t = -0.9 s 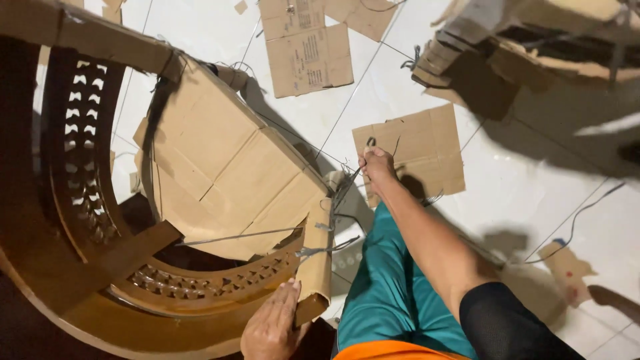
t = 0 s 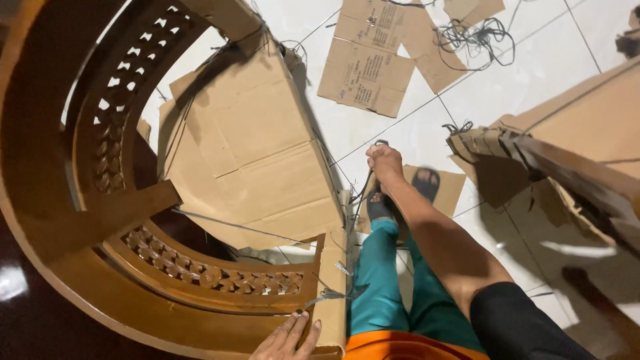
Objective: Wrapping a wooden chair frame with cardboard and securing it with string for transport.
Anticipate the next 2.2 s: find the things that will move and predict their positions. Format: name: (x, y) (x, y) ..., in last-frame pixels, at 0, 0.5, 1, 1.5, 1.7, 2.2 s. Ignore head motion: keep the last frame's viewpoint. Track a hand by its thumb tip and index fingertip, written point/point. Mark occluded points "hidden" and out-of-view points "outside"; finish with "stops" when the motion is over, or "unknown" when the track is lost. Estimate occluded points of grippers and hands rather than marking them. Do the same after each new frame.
dark gray plastic string: (366, 182) (354, 146) (353, 121) (334, 87) (319, 68) (278, 64)
left hand: outside/(318, 321) (322, 347)/(318, 316) (327, 317)/(327, 306) (326, 288)/(324, 287) (346, 210)/(332, 206) (308, 101)/(293, 108)
right hand: (375, 147)/(371, 154) (361, 109)/(356, 115) (352, 79)/(350, 86) (329, 62)/(328, 71) (314, 51)/(319, 53) (282, 41)/(288, 40)

